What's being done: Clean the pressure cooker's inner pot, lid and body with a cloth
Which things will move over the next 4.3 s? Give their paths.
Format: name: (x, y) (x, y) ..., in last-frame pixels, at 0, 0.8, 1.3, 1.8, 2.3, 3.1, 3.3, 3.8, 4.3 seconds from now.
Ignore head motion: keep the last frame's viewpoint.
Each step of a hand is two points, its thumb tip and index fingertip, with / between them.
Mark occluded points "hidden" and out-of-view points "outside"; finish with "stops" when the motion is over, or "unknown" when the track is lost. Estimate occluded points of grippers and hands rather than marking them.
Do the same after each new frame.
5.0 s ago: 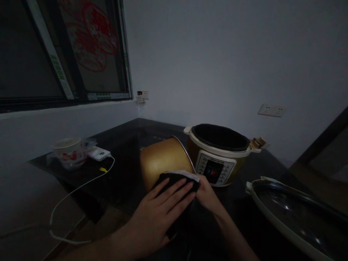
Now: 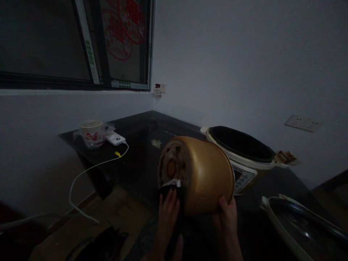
gold inner pot: (197, 176) (199, 177) (198, 177) (198, 171) (202, 179) (203, 181) (202, 181) (200, 175) (201, 183)
black cloth with white edge: (172, 194) (195, 149) (164, 159) (204, 185) (167, 167) (166, 171) (169, 192) (205, 201) (194, 147)
left hand: (173, 221)/(178, 207) (201, 150)/(210, 141) (166, 164)/(167, 149) (206, 207)/(224, 181) (172, 175)/(174, 156) (173, 178)/(174, 159) (174, 204)/(178, 181) (207, 227)/(230, 216) (200, 150)/(210, 141)
right hand: (218, 194)/(221, 181) (224, 195)/(223, 183) (223, 198)/(222, 185) (226, 198)/(225, 185) (227, 199)/(226, 185) (228, 203)/(227, 188) (229, 203)/(229, 187) (231, 204)/(227, 192) (229, 203)/(226, 189)

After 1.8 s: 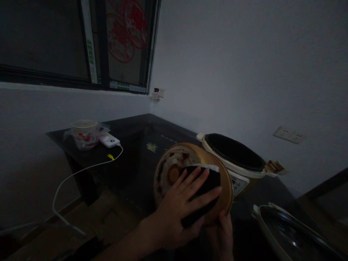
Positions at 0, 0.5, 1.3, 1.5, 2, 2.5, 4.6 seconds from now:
gold inner pot: (194, 178) (197, 186) (197, 188) (197, 188) (195, 181) (196, 190) (186, 175)
black cloth with white edge: (200, 193) (163, 173) (162, 177) (164, 199) (200, 210) (191, 154) (207, 193)
left hand: (202, 216)/(220, 190) (168, 181)/(171, 162) (168, 184)/(170, 165) (168, 212)/(173, 188) (201, 237)/(225, 225) (197, 157)/(207, 149) (226, 217)/(234, 187)
right hand: (220, 206)/(219, 192) (221, 207)/(220, 193) (222, 212)/(221, 196) (223, 211)/(223, 195) (225, 213)/(221, 200) (222, 212)/(220, 197) (218, 210)/(217, 195)

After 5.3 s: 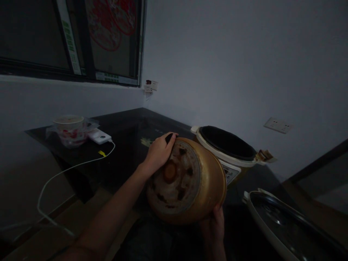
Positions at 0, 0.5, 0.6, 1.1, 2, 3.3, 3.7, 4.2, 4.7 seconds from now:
gold inner pot: (188, 181) (187, 169) (187, 173) (191, 176) (191, 177) (191, 171) (191, 178) stops
black cloth with white edge: (169, 138) (198, 198) (192, 209) (165, 212) hidden (189, 192) (166, 146) (157, 199) (186, 168)
left hand: (175, 135)/(180, 137) (204, 241)/(219, 230) (194, 251)/(209, 241) (165, 239)/(177, 229) unknown
right hand: (215, 201)/(214, 186) (213, 202)/(209, 193) (214, 202)/(210, 192) (211, 199)/(214, 184) (212, 200)/(214, 185) (215, 200)/(212, 186) (214, 200)/(213, 186) stops

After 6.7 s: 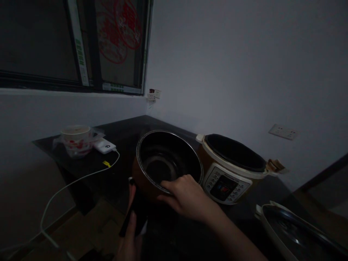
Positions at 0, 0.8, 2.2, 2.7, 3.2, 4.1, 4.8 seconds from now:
gold inner pot: (167, 165) (161, 169) (160, 168) (155, 168) stops
black cloth with white edge: (136, 210) (140, 217) (126, 212) (153, 230) outside outside outside
pressure cooker lid: (298, 235) (298, 235) (298, 235) (298, 235) (298, 235) outside outside
left hand: (132, 207)/(131, 190) (136, 208)/(135, 193) (126, 210)/(125, 197) (147, 230)/(147, 220) outside/(231, 251) (284, 243)/(282, 239) outside/(265, 222)
right hand: (160, 197)/(163, 193) (154, 193)/(156, 188) (153, 194)/(155, 183) (189, 216)/(185, 202) outside outside outside

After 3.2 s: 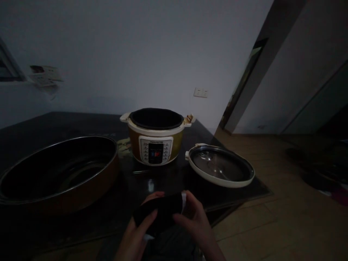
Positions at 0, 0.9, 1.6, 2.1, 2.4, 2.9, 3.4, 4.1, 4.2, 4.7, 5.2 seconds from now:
black cloth with white edge: (160, 212) (243, 156) (232, 174) (210, 180) (206, 182) (205, 180) (203, 176) (209, 183) (210, 181) (210, 170) (208, 168)
pressure cooker lid: (220, 165) (222, 166) (210, 176) (178, 183) (173, 186) (173, 183) (173, 178) (177, 188) (177, 188) (173, 177) (171, 173)
left hand: (158, 205)/(159, 197) (197, 166)/(196, 164) (190, 181)/(186, 161) (141, 180)/(142, 169) (128, 182)/(135, 173) (129, 180)/(136, 170) (131, 177)/(138, 167) (142, 188)/(142, 175) (140, 192)/(141, 176) (134, 201)/(146, 181) (129, 186)/(139, 179)
right hand: (174, 217)/(175, 197) (244, 153)/(244, 153) (234, 168)/(233, 167) (213, 180)/(215, 170) (208, 181)/(211, 169) (206, 180)/(211, 170) (206, 177)/(210, 166) (210, 181)/(213, 175) (212, 181)/(215, 177) (213, 168)/(216, 163) (210, 165)/(215, 157)

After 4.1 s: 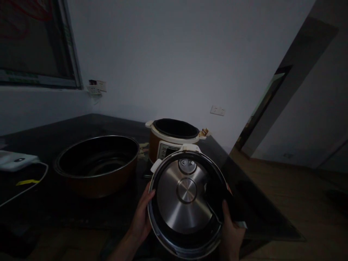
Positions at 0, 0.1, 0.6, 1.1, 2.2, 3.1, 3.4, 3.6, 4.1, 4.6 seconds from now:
black cloth with white edge: (222, 202) (223, 200) (224, 186) (222, 183) (189, 165) (180, 158) (178, 157) (180, 164) (170, 158) (167, 196)
pressure cooker lid: (188, 199) (188, 199) (185, 185) (184, 181) (184, 181) (186, 183) (187, 182) (187, 182) (186, 182) (186, 179)
left hand: (156, 189)/(156, 178) (155, 193)/(155, 179) (150, 197)/(160, 184) (146, 184)/(153, 181) (165, 221)/(168, 194) (167, 222)/(172, 196) (167, 221)/(170, 194) stops
right hand: (224, 199)/(226, 194) (225, 200)/(228, 198) (227, 184)/(231, 181) (225, 179)/(230, 174) (204, 168)/(187, 156) (180, 167)/(177, 147) (179, 165)/(175, 145) (177, 179)/(172, 158) (169, 174)/(163, 151) (179, 212)/(154, 194)

